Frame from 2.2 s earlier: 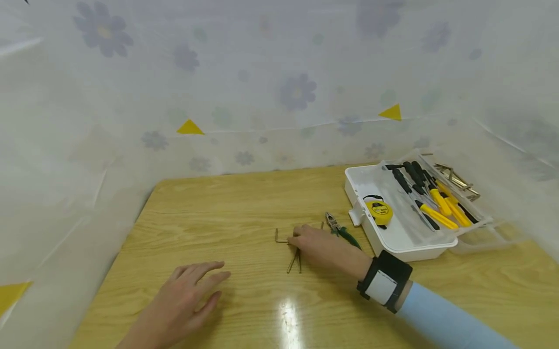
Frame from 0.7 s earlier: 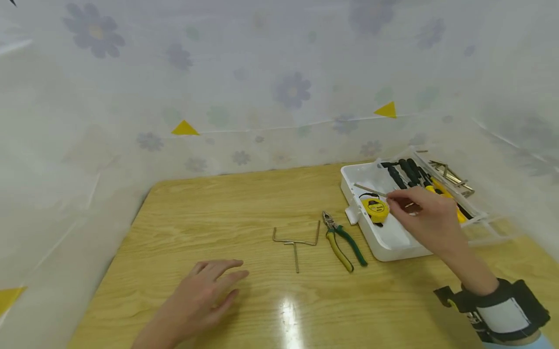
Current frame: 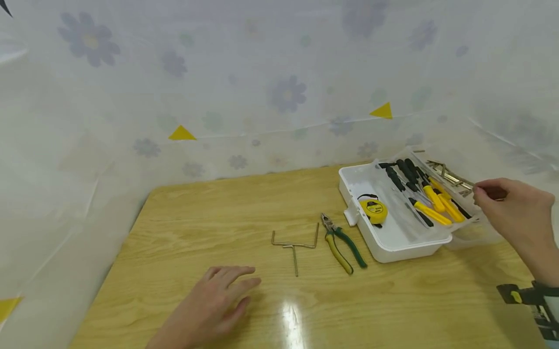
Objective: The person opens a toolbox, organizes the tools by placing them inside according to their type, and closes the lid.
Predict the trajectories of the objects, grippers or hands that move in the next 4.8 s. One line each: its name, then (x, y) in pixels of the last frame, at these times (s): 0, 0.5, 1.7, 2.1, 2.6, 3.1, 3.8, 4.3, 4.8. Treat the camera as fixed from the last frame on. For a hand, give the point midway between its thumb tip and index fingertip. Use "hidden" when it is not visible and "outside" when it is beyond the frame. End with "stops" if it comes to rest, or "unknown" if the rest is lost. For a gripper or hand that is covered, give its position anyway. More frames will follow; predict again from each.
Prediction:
brass hex key: (315, 238) (315, 238) (315, 238) (305, 238) (305, 253) (318, 250) (373, 199) (467, 181) (461, 186)
left hand: (256, 292) (253, 291) (234, 291) (235, 290) (236, 289) (235, 289) (247, 286) (282, 298) (282, 299)
right hand: (481, 189) (472, 181) (311, 250) (315, 258) (323, 258) (330, 255) (391, 213) (483, 191) (478, 191)

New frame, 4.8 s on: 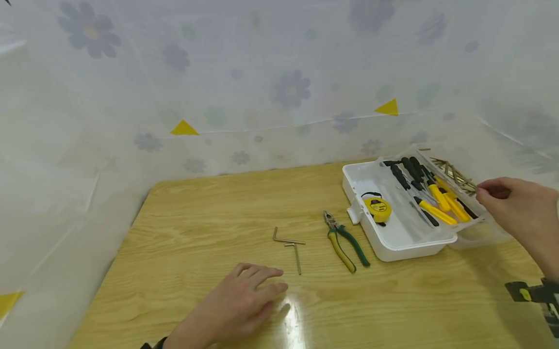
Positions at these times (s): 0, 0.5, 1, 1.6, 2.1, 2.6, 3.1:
brass hex key: (297, 258) (297, 258) (297, 258) (297, 258) (289, 259) (328, 267) hidden
brass hex key: (286, 241) (286, 241) (286, 241) (286, 241) (297, 251) (307, 259) (306, 257)
left hand: (283, 297) (281, 296) (276, 297) (247, 288) stops
right hand: (485, 191) (473, 187) (471, 187) (328, 232) (298, 260) (310, 255) unknown

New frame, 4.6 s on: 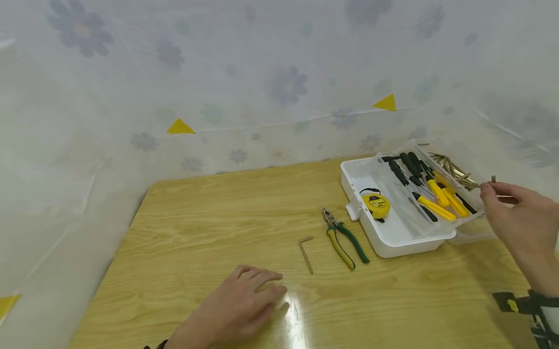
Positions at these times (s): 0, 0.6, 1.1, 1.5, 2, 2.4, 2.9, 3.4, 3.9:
brass hex key: (492, 184) (490, 201) (476, 196) (483, 201) stops
brass hex key: (305, 254) (305, 254) (305, 254) (305, 254) (307, 267) (309, 270) (308, 251) (317, 243) hidden
left hand: (282, 299) (281, 299) (273, 296) (249, 293) stops
right hand: (493, 189) (505, 190) (489, 194) (358, 229) (306, 251) (314, 256) (320, 252) (336, 249) unknown

